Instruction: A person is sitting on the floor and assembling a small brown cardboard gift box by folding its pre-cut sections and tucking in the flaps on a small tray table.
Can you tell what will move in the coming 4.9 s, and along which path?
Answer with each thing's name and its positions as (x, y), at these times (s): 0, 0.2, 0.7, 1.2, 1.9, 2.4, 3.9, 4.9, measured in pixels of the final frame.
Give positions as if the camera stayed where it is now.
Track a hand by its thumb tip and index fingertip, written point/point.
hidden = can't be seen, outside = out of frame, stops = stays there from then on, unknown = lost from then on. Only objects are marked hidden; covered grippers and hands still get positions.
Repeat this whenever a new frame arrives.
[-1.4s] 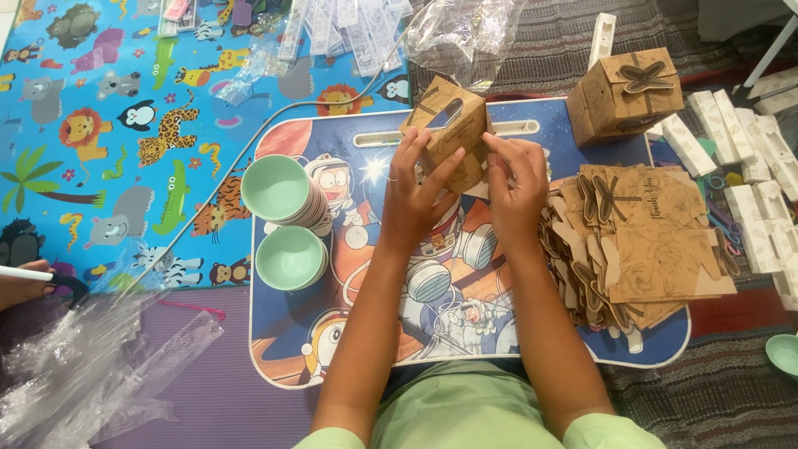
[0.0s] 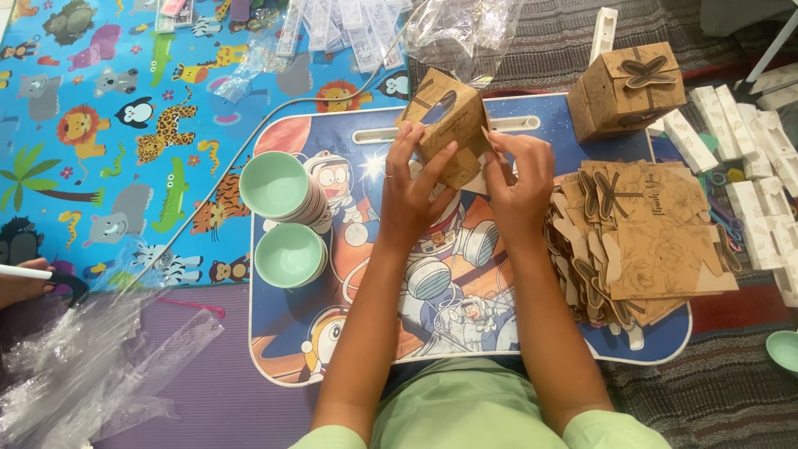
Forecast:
right hand: (491, 151)/(492, 136) (495, 151)/(494, 135) (495, 148)/(486, 138) (504, 147)/(502, 148) (494, 150)/(485, 152) (488, 152)/(481, 155) (474, 156)/(472, 157) (472, 157)/(470, 158)

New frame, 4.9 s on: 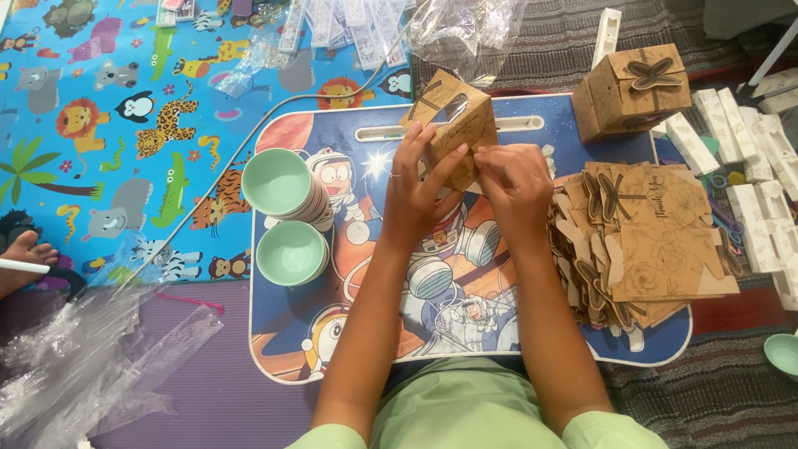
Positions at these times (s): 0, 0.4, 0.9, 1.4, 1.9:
left hand: (460, 174)/(467, 147) (461, 175)/(469, 148) (457, 175)/(463, 145) (447, 171)/(447, 139) (446, 173)/(441, 139)
right hand: (476, 156)/(474, 157) (480, 155)/(476, 156) (481, 154)/(481, 151) (474, 162)/(472, 140) (472, 164)/(468, 142)

